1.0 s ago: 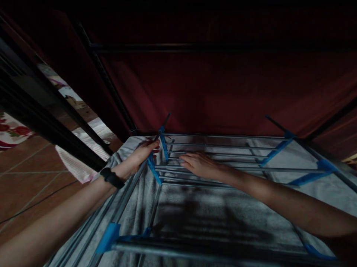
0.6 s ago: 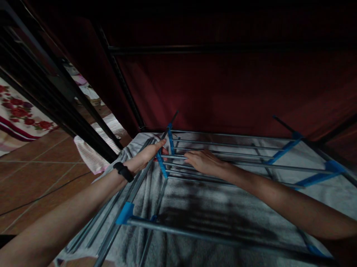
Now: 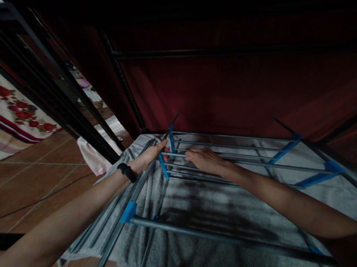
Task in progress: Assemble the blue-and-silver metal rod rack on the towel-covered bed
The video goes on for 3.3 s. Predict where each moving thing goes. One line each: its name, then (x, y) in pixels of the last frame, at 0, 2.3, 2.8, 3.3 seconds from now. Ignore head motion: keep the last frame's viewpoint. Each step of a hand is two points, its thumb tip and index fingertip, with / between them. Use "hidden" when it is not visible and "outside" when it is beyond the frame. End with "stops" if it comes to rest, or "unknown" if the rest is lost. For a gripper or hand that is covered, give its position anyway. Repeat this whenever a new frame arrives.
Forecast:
blue-and-silver metal rod rack: (237, 180) (226, 180) (226, 180) (222, 178)
left hand: (169, 141)/(169, 154) (182, 139)/(179, 132) unknown

